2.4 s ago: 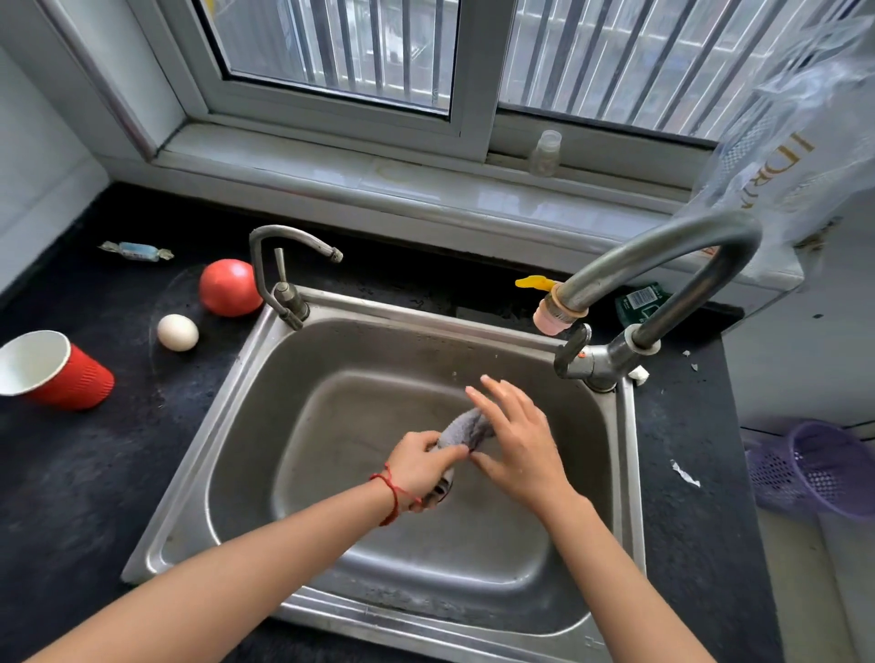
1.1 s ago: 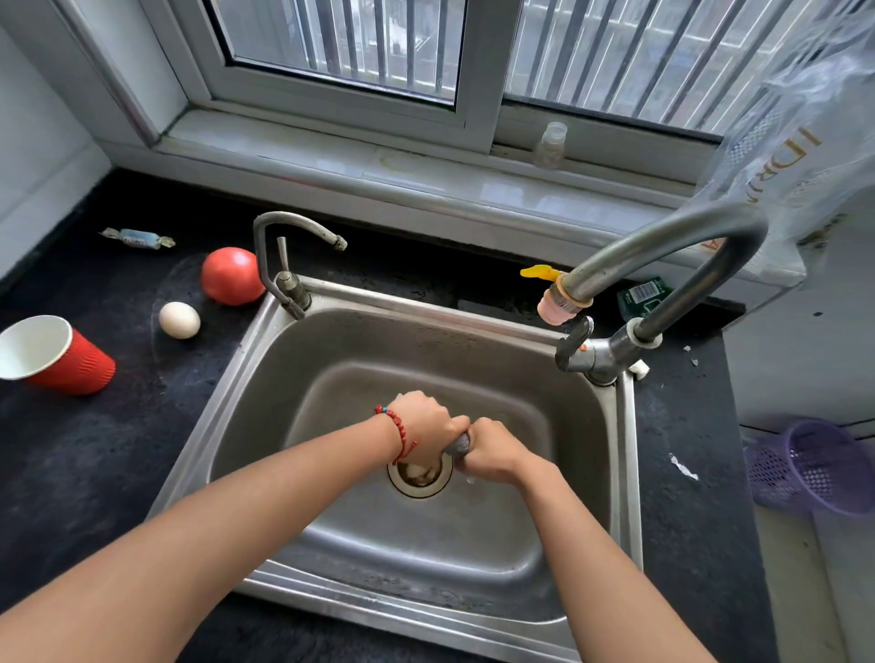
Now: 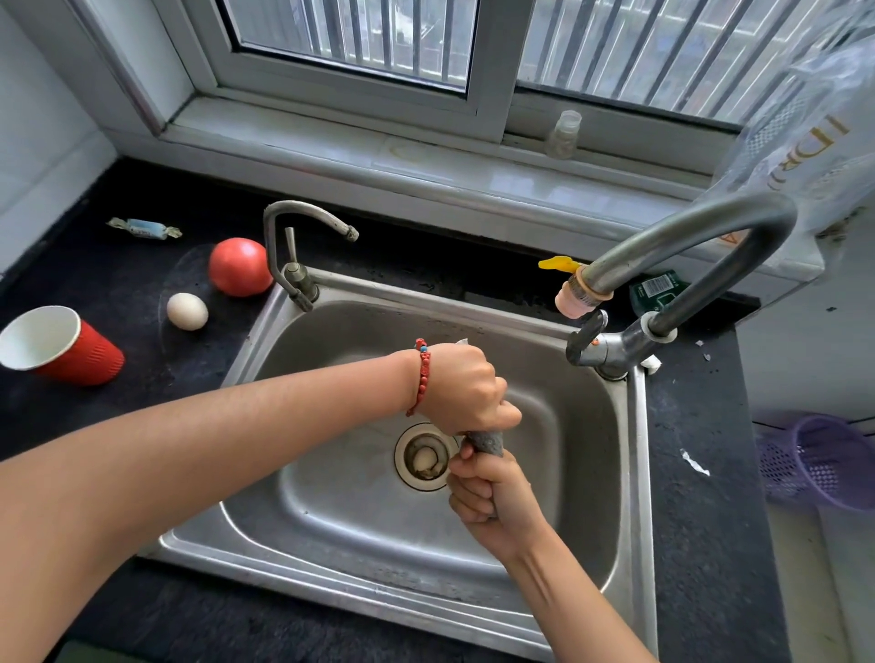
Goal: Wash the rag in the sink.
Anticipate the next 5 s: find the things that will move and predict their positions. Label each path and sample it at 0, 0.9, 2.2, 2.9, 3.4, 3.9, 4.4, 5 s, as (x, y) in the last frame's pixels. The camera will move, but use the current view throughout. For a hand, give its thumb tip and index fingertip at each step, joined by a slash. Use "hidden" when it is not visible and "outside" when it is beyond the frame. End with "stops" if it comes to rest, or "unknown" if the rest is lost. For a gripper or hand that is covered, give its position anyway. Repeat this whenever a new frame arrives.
gray textured rag: (485, 439) (466, 433) (445, 462) (439, 441) (429, 443) (444, 461) (434, 455) (417, 465)
left hand: (475, 370)/(453, 387) (477, 474)/(460, 456) (449, 454)/(451, 411) (447, 449)/(445, 429) (381, 394)/(389, 401) (398, 382)/(436, 401) (414, 402)/(425, 393) (384, 457)/(389, 390)
right hand: (447, 473)/(466, 463) (463, 407)/(480, 417) (485, 400)/(457, 419) (441, 408)/(440, 427) (506, 424)/(490, 449) (527, 385)/(502, 394) (500, 449)/(452, 426) (472, 452)/(457, 435)

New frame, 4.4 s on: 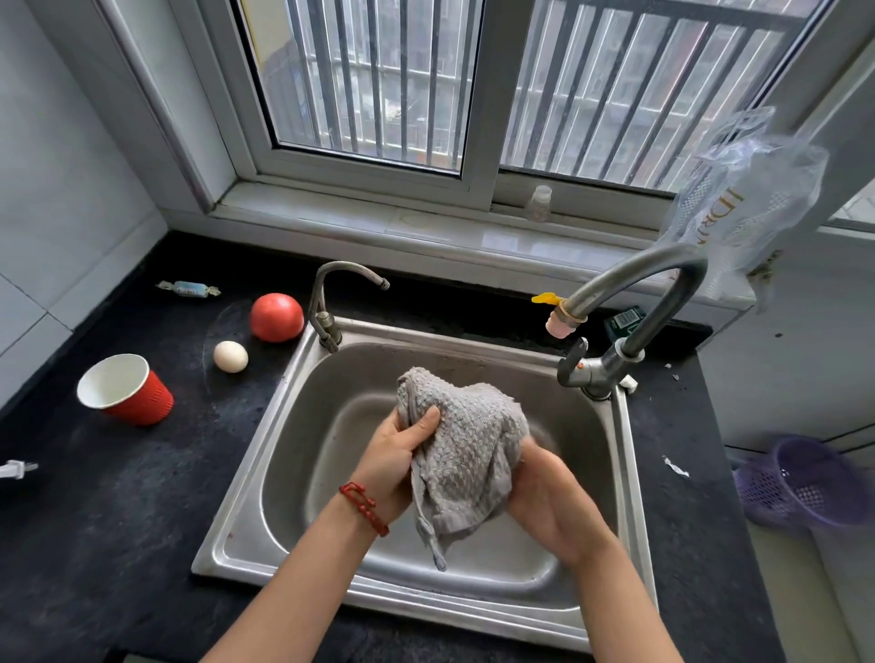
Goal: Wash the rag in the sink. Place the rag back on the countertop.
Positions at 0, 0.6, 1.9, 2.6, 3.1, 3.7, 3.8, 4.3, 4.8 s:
gray textured rag: (461, 451) (450, 455) (462, 479) (393, 484) (384, 530) outside outside outside outside
left hand: (441, 411)/(450, 403) (431, 440)/(423, 400) (469, 465)/(471, 460) (386, 496)/(386, 429) (368, 530)/(348, 462) outside outside outside outside
right hand: (515, 434)/(471, 431) (492, 444)/(478, 435) (509, 414)/(447, 437) (391, 509)/(410, 436) (385, 522)/(387, 499) outside outside outside outside

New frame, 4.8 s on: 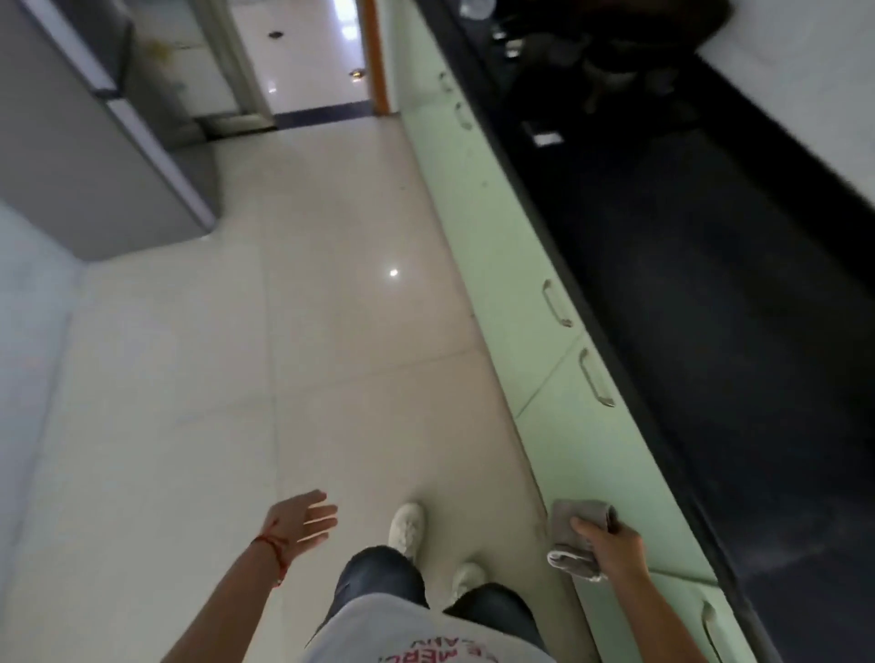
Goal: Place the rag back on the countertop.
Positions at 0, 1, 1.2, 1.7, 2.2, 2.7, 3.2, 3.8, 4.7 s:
gray textured rag: (578, 537) (427, 291) (411, 242) (357, 117) (362, 71) (365, 1) outside outside outside
left hand: (316, 500)/(329, 503) (251, 272)/(257, 271) (248, 231)/(252, 237) (220, 149)/(224, 150) (249, 29)/(252, 35) outside/(276, 5) outside outside outside
right hand: (570, 522)/(582, 527) (418, 284)/(434, 292) (402, 234)/(417, 242) (349, 108)/(363, 116) (356, 64)/(369, 73) outside/(370, 2) outside outside outside

